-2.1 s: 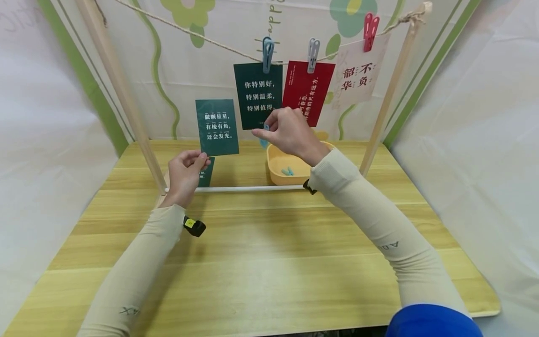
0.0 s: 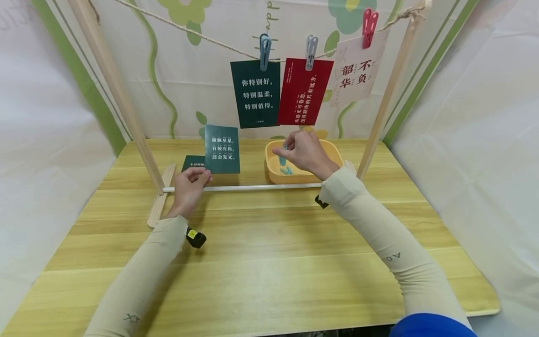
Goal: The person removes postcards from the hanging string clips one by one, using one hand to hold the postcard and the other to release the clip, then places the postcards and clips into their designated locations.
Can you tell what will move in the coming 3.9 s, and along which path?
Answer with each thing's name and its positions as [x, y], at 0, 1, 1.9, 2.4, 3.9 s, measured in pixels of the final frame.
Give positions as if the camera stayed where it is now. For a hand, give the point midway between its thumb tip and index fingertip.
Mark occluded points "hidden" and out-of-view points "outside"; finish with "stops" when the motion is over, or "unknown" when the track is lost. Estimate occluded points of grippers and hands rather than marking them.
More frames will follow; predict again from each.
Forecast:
green postcard reading 做颗星星: [222, 150] [225, 158] [224, 166] [226, 166] [229, 172]
light blue clip: [283, 157] [289, 161] [293, 164] [295, 165] [299, 172]
right hand: [278, 150] [286, 155] [290, 158] [291, 158] [296, 156]

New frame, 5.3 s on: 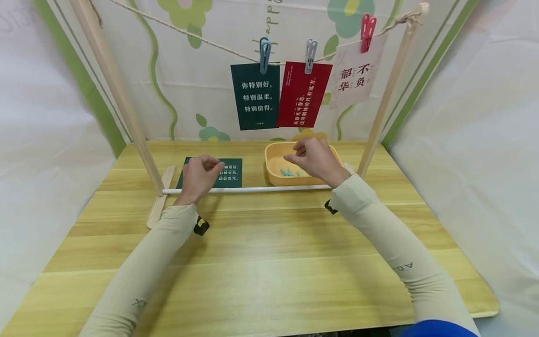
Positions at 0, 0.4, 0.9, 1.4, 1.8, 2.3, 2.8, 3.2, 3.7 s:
left hand: [221, 164] [224, 160] [225, 155] [229, 145] [234, 139] [238, 131] [242, 128] [232, 123] [229, 122]
right hand: [289, 154] [288, 152] [287, 149] [282, 141] [280, 133] [278, 122] [279, 110] [279, 95] [275, 68]

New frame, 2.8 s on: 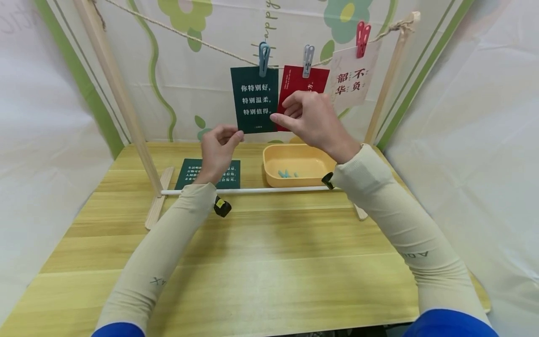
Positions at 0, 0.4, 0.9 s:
left hand: [241, 129] [232, 124] [228, 124]
right hand: [278, 112] [278, 98] [274, 72]

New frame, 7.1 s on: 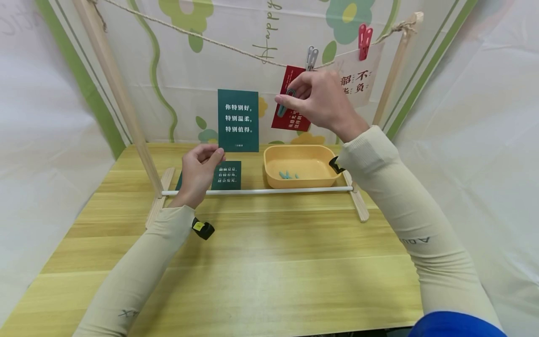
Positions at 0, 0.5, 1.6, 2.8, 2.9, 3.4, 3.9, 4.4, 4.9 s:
green postcard reading 你特别好: hidden [235, 126] [224, 145] [211, 170] [211, 173] [211, 184] [202, 201] [192, 221] [185, 223]
dark teal clip: hidden [288, 114] [299, 142] [302, 162] [303, 161] [306, 163] [307, 166] stops

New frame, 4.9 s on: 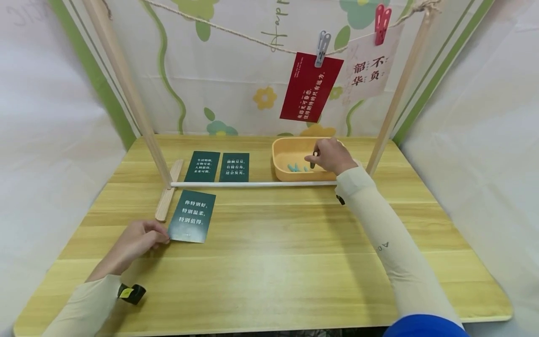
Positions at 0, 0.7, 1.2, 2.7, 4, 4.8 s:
green postcard reading 你特别好: [192, 216] [185, 214] [170, 220] stops
left hand: [163, 240] [161, 238] [169, 223] [208, 198] [235, 176] [252, 150]
right hand: [311, 160] [312, 158] [310, 155] [307, 154] [317, 148] [322, 134]

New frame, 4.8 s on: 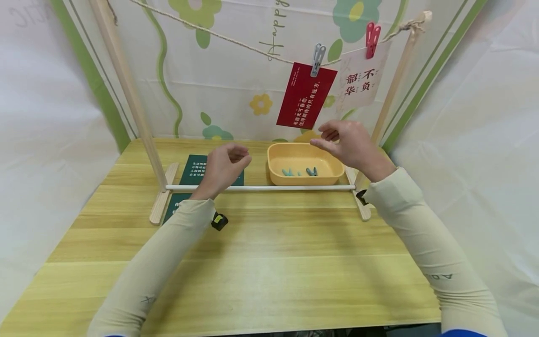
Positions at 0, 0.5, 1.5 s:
left hand: [249, 154] [262, 141] [275, 123]
right hand: [316, 140] [320, 121] [326, 74]

